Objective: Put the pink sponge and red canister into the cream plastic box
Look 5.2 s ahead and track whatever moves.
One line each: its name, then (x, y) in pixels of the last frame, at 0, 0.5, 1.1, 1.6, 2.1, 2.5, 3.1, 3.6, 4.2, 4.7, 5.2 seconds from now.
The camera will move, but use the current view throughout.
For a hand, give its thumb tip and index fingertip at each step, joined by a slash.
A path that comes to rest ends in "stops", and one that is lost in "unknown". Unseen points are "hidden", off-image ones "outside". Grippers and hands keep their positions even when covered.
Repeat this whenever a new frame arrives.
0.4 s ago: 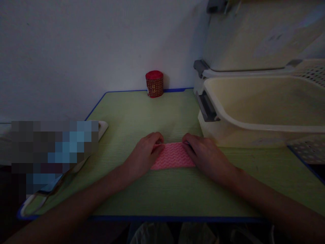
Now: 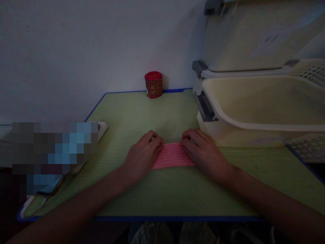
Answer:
pink sponge cloth: (173, 155) (168, 153) (173, 154) (173, 154) (173, 154) (173, 154) (173, 150) (172, 149) (171, 148) (171, 147) (170, 145)
left hand: (161, 144)/(162, 146) (158, 142)/(161, 147) (173, 164)/(174, 143) (175, 169)/(172, 143) (172, 173)/(170, 143) (170, 171)/(170, 142) (158, 159)/(170, 144) (162, 143)/(161, 144) (162, 137)/(158, 143) (161, 137)/(158, 140) (159, 135)/(157, 138)
right hand: (183, 143)/(181, 145) (182, 152)/(176, 145) (183, 151)/(176, 141) (168, 179)/(167, 145) (176, 177)/(173, 143) (181, 160)/(172, 143) (188, 154)/(176, 142) (186, 143)/(186, 146) (179, 155)/(182, 144) (180, 153)/(183, 143) (180, 152)/(183, 141)

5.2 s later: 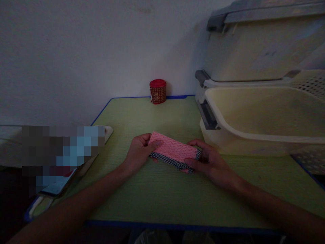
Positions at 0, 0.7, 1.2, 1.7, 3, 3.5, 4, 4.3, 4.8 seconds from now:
pink sponge cloth: (174, 151) (173, 153) (168, 163) (168, 164) (170, 167) (167, 168) (169, 173) (170, 174) (171, 176)
left hand: (164, 142)/(161, 144) (150, 131)/(174, 141) (161, 141)/(170, 137) (163, 144)/(170, 139) (166, 146)/(172, 141) (164, 144)/(171, 142) (165, 144)/(174, 145) (161, 142)/(173, 143) (162, 146)/(171, 145)
right hand: (184, 159)/(187, 148) (192, 163)/(183, 163) (187, 168)/(181, 161) (178, 163)/(183, 165) (181, 164)/(187, 167) (178, 174)/(180, 166) (179, 185)/(166, 162) (179, 188)/(165, 146) (182, 191)/(168, 143)

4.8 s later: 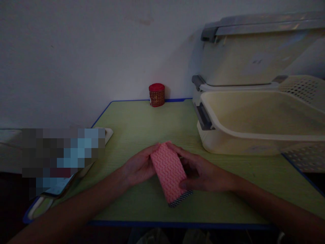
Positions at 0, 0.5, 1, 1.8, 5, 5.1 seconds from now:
pink sponge cloth: (170, 174) (171, 186) (182, 203) (320, 111) hidden (215, 163)
cream plastic box with gray latches: (261, 121) (261, 121) (261, 121) (235, 132) (252, 165) (252, 164)
left hand: (161, 146)/(170, 145) (157, 137)/(172, 140) (159, 138)/(171, 139) (270, 152)/(237, 146) (255, 212)/(216, 195) (257, 216)/(217, 196)
right hand: (180, 188)/(166, 143) (184, 205)/(164, 151) (204, 234)/(173, 147) outside/(316, 73) unknown

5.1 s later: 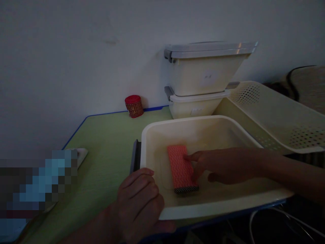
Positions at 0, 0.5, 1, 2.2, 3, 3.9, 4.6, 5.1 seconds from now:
pink sponge cloth: (182, 168) (176, 168) (177, 161) (176, 147) stops
red canister with gold lettering: (134, 106) (134, 106) (134, 106) (134, 105) (134, 113) (126, 152) (134, 161) (127, 169)
cream plastic box with gray latches: (206, 165) (205, 165) (204, 153) (208, 136) stops
left hand: (177, 219)/(163, 205) (177, 218)/(164, 204) (177, 202)/(165, 192) (140, 106)/(123, 95) (140, 116)/(129, 108) (128, 156)/(120, 141) (111, 155)/(133, 152) (101, 155)/(133, 160)
right hand: (212, 177)/(196, 183) (213, 174)/(190, 187) (209, 160)/(192, 173) (135, 199)/(128, 196) (139, 182)/(130, 180) (140, 175)/(140, 149) (129, 185)/(138, 140) (132, 183)/(134, 143)

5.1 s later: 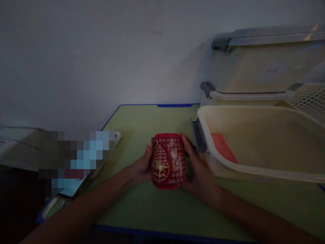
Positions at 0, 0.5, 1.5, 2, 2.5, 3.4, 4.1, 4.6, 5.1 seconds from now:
red canister with gold lettering: (169, 161) (167, 168) (165, 169) (163, 169) (162, 162) (166, 156) (165, 161) (138, 183) outside
left hand: (151, 141)/(173, 152) (157, 147)/(176, 150) (155, 139)/(169, 152) (155, 139)/(167, 153) (156, 132)/(174, 142) (161, 142)/(166, 141) (159, 138)/(159, 139) (114, 128)/(136, 124) (307, 61)/(264, 74)
right hand: (171, 176)/(184, 134) (167, 190)/(180, 138) (167, 186)/(179, 139) (166, 189)/(179, 147) (165, 191)/(182, 138) (165, 183)/(174, 137) (169, 161)/(164, 146) (133, 203)/(140, 141) unknown

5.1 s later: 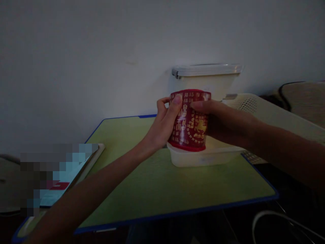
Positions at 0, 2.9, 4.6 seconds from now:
red canister with gold lettering: (189, 121) (206, 146) (209, 148)
cream plastic box with gray latches: (211, 148) (201, 149) (197, 150)
left hand: (176, 96)/(177, 98) (180, 164)/(187, 175) (194, 64)/(189, 67)
right hand: (186, 107)/(177, 104) (213, 135)/(207, 140) (250, 54)/(247, 53)

